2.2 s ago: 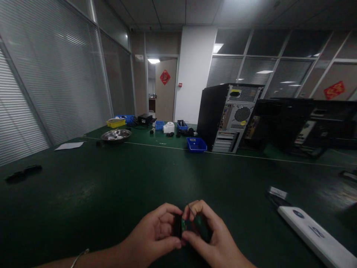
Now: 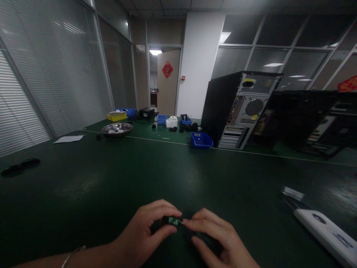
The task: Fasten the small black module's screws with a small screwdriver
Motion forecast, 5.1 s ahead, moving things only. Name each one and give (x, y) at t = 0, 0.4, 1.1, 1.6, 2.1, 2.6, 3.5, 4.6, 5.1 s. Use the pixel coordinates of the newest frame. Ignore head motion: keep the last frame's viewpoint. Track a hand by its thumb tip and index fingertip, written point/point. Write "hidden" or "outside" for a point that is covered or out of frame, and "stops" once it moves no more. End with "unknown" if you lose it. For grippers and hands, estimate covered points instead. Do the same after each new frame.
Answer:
small black module: (171, 221) (171, 223) (171, 223) (171, 223) (173, 223) (173, 214) (170, 223) (173, 224) (173, 221)
tiny green circuit board: (174, 221) (174, 223) (173, 223) (174, 223) (174, 222) (171, 211) (173, 224) (173, 222) (173, 219)
left hand: (176, 229)/(185, 219) (178, 233)/(186, 221) (179, 233)/(186, 221) (178, 234)/(186, 222) (180, 236)/(187, 223) (179, 219)/(185, 206) (181, 244)/(175, 227) (179, 229)/(184, 225) (180, 227)/(183, 222)
right hand: (197, 241)/(182, 228) (196, 241)/(181, 228) (194, 243)/(180, 231) (194, 243)/(179, 231) (193, 243)/(178, 234) (192, 247)/(177, 225) (193, 249)/(178, 225) (195, 248)/(182, 232) (195, 246)/(183, 232)

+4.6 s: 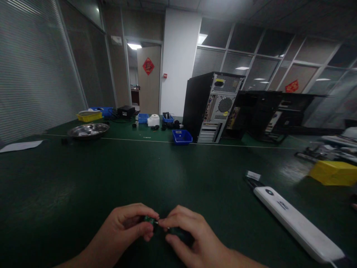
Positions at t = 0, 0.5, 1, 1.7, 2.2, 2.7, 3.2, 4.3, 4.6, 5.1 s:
small dark green screwdriver: (177, 233) (177, 231) (178, 231) (179, 223) (179, 227) (185, 221) (178, 232) (179, 239) (180, 227) (178, 224)
small black module: (150, 223) (150, 220) (151, 218) (152, 241) (152, 226) (158, 222) (155, 230) (152, 211) (155, 217) (159, 228)
tiny green circuit board: (150, 220) (150, 217) (154, 216) hidden hidden (168, 223) (164, 233) hidden hidden (163, 228)
left hand: (155, 226)/(160, 221) (157, 224)/(160, 218) (154, 216)/(158, 216) outside/(157, 226) (154, 244)/(160, 225) (158, 235)/(167, 212) (161, 260)/(163, 226) (156, 216)/(160, 202) (152, 207)/(157, 211) (161, 245)/(171, 225)
right hand: (170, 240)/(158, 228) (170, 238)/(159, 228) (170, 239)/(160, 225) (173, 228)/(166, 224) (176, 239)/(167, 230) (174, 228)/(175, 223) (172, 240)/(169, 235) (177, 256)/(167, 251) (171, 236)/(166, 234) (159, 231)/(163, 227)

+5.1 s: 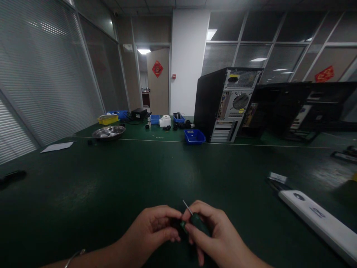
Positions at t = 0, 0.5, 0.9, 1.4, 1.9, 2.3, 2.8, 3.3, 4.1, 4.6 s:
small dark green screwdriver: (197, 221) (196, 221) (197, 222) (198, 226) (195, 227) (197, 225) (196, 220) (197, 227) (196, 231) (195, 232)
small black module: (178, 224) (178, 224) (179, 223) (178, 224) (179, 223) (163, 200) (166, 211) (167, 217) stops
tiny green circuit board: (182, 224) (180, 225) (180, 225) (180, 227) (174, 220) (170, 216) (165, 211) (168, 216) stops
left hand: (181, 240)/(189, 222) (181, 232)/(186, 224) (184, 234)/(191, 220) (185, 235)/(184, 222) (185, 224)/(189, 218) (168, 195)/(173, 193) (171, 216)/(178, 204) (173, 223)/(180, 212) (175, 228)/(180, 223) (174, 226)/(179, 218)
right hand: (179, 226)/(182, 223) (178, 228)/(182, 222) (182, 231)/(186, 228) (183, 236)/(183, 234) (179, 241)/(178, 224) (186, 233)/(181, 224) (191, 229)/(179, 212) (189, 232)/(175, 221) (189, 234)/(174, 225) (189, 236)/(174, 226)

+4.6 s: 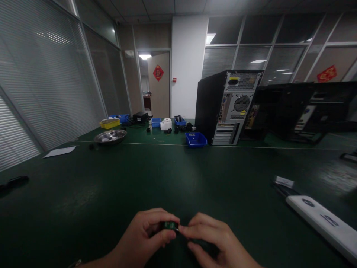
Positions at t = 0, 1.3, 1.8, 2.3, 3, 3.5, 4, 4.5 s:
small dark green screwdriver: (198, 242) (197, 243) (198, 241) (199, 241) (200, 239) (199, 239) (199, 239) (206, 222)
small black module: (169, 226) (170, 216) (173, 219) (166, 223) (170, 226) (170, 226) (169, 225) (175, 237)
tiny green circuit board: (170, 225) (166, 213) (173, 215) (167, 223) (171, 225) (170, 224) (171, 224) (174, 233)
left hand: (176, 235)/(181, 226) (173, 220)/(180, 208) (171, 224)/(181, 207) (177, 239)/(176, 225) (176, 235)/(182, 227) (179, 233)/(181, 226) (179, 234)/(182, 225) (175, 233)/(187, 237)
right hand: (192, 246)/(176, 235) (190, 251)/(172, 228) (191, 247)/(173, 218) (191, 246)/(175, 233) (192, 242)/(177, 234) (190, 241)/(177, 235) (190, 242)/(176, 234) (195, 221)/(185, 211)

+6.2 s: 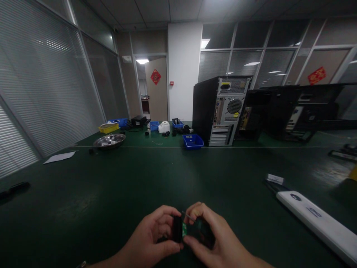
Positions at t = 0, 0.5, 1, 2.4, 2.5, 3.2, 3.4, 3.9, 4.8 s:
small dark green screwdriver: (200, 228) (200, 232) (198, 238) (198, 232) (198, 232) (197, 234) (196, 232) (195, 226) (195, 231)
small black module: (177, 229) (178, 232) (181, 235) (163, 209) (163, 209) (167, 213) (168, 216) (165, 214) (167, 221)
tiny green circuit board: (184, 230) (184, 233) hidden hidden hidden hidden hidden (166, 213) (168, 220)
left hand: (183, 253)/(182, 221) (183, 262)/(183, 225) (189, 245)/(188, 235) (164, 195)/(173, 198) (165, 196)/(174, 199) (170, 208)/(172, 207) (171, 213)/(168, 215) (173, 222)/(173, 215) (174, 228)/(177, 219)
right hand: (191, 239)/(190, 228) (189, 242)/(190, 234) (184, 246)/(187, 242) (187, 237)/(187, 238) (188, 239)/(188, 240) (188, 239)/(184, 237) (192, 241)/(182, 226) (190, 234)/(177, 224) (189, 236)/(175, 228)

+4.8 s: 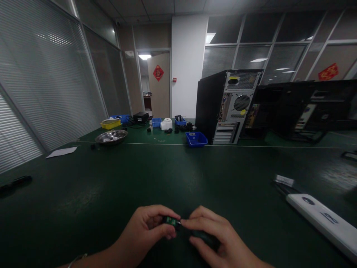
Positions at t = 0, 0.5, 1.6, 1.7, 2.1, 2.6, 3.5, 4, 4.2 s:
small dark green screwdriver: (201, 234) (201, 235) (200, 235) (200, 236) (201, 234) (200, 235) (202, 228) (202, 226) (201, 230)
tiny green circuit board: (171, 221) (171, 221) (176, 223) (174, 224) (170, 218) (172, 222) (171, 219) (181, 249) (186, 263)
left hand: (177, 230)/(181, 220) (179, 231)/(181, 220) (177, 224)/(184, 220) (179, 237)/(184, 222) (173, 224)/(182, 216) (176, 226)/(183, 222) (175, 222)/(183, 224) outside/(205, 259) (185, 265)/(184, 261)
right hand: (194, 240)/(179, 231) (193, 238)/(179, 229) (193, 241)/(178, 228) (193, 243)/(179, 231) (195, 239)/(180, 230) (194, 240)/(180, 231) (195, 231)/(182, 221) (194, 229)/(184, 220) (196, 237)/(186, 233)

